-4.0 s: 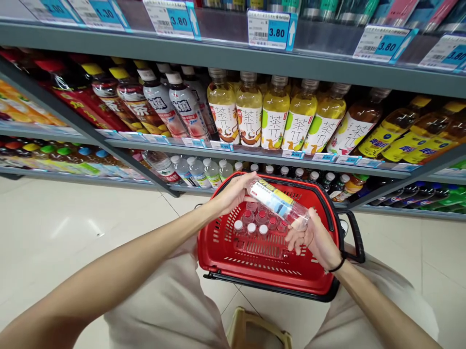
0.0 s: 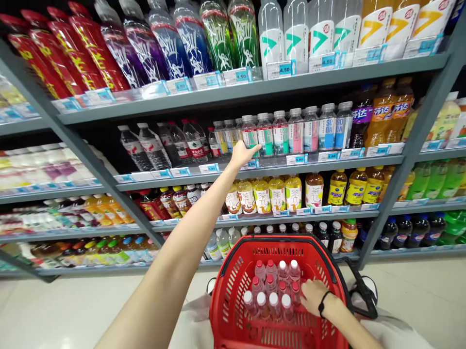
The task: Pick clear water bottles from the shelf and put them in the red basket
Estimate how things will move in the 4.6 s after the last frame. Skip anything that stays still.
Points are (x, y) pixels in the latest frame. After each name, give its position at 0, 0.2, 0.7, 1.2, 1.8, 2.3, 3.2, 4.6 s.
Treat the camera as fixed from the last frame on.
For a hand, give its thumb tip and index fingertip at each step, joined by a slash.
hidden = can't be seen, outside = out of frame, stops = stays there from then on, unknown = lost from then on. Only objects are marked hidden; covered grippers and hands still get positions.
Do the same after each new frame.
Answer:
clear bottle with green label: (250, 136) (241, 131) (270, 243) (268, 252) (266, 250) (264, 254) (272, 261) (263, 255)
left hand: (263, 147)/(248, 143) (252, 135)/(241, 135) (281, 244)/(273, 236) (272, 247)/(273, 237) (266, 254)/(269, 229) (263, 254)/(265, 233) (269, 258)/(267, 242) (242, 225)/(254, 229)
right hand: (303, 294)/(303, 295) (301, 291)/(302, 294) (290, 257)/(278, 268) (275, 272)/(276, 270) (277, 276)/(274, 273) (279, 270)/(269, 286) (286, 274)/(285, 309) (280, 281)/(288, 259)

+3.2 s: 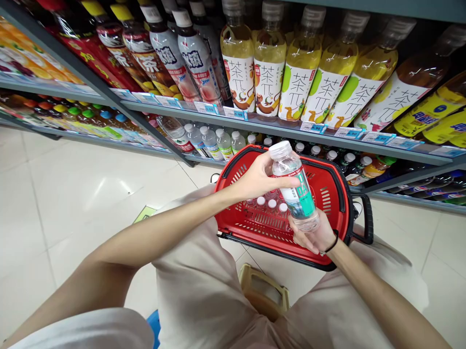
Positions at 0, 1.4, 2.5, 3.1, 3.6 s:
clear bottle with green label: (294, 186) (282, 177) (294, 178) (292, 178) (300, 181)
left hand: (303, 188)/(297, 162) (260, 122)/(277, 137) (278, 147)/(284, 139) (283, 145)/(281, 148) (286, 147)/(283, 155)
right hand: (301, 200)/(295, 232) (298, 209)/(313, 188) (316, 193)/(297, 218) (315, 198)/(301, 204) (328, 191)/(303, 219)

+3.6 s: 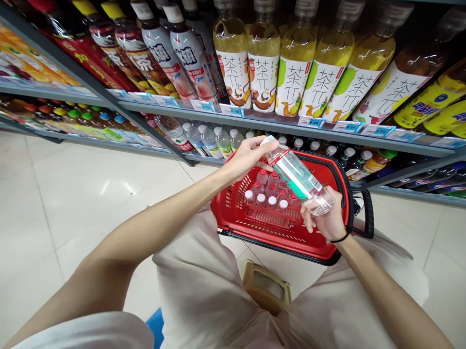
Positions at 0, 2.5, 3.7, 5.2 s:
clear bottle with green label: (297, 175) (249, 209) stops
left hand: (282, 141)/(280, 150) (261, 188)/(259, 182) (260, 192)/(258, 187) (256, 130)/(270, 141)
right hand: (327, 185)/(302, 214) (341, 89)/(337, 100) unknown

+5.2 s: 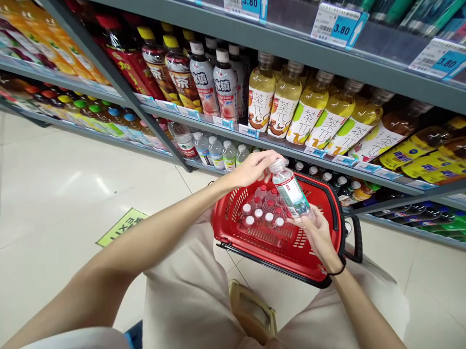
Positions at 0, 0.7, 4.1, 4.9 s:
clear bottle with green label: (291, 192) (292, 197) (258, 229) (258, 229)
left hand: (279, 156)/(286, 165) (284, 164)/(286, 169) (299, 193)/(301, 198) (306, 173)/(295, 179)
right hand: (301, 215)/(301, 206) (309, 210)/(296, 217) unknown

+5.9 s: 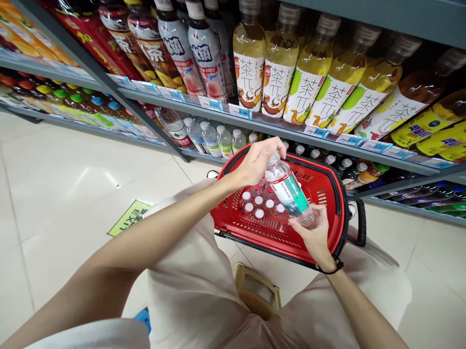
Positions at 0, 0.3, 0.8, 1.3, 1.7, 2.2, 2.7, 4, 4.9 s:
clear bottle with green label: (289, 189) (290, 191) (288, 190) (296, 193) (296, 192) (293, 186) (295, 187) (300, 193) (270, 215)
left hand: (279, 142)/(283, 160) (281, 143)/(283, 162) (287, 148)/(279, 163) (293, 154)/(279, 166) (286, 151)/(282, 163) (279, 143)/(283, 159) (278, 149)/(281, 164) (292, 155)/(279, 169) (270, 223)/(276, 215)
right hand: (289, 219)/(308, 210) (290, 219)/(314, 213) (300, 217)/(301, 217) (316, 208)/(295, 233) (321, 204)/(296, 224) (308, 211)/(313, 198) (302, 214)/(322, 201) (322, 201)/(306, 220) (320, 206)/(319, 198)

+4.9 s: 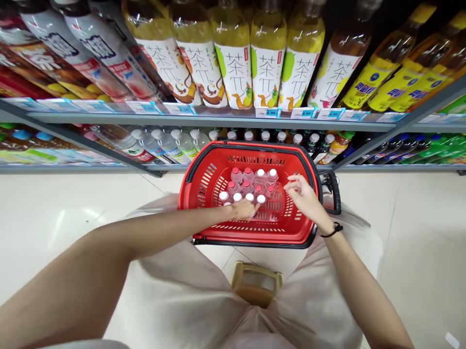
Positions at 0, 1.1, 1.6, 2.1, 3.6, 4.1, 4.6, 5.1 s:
clear bottle with green label: hidden hidden hidden hidden (245, 173) (264, 185) (270, 209) (265, 213)

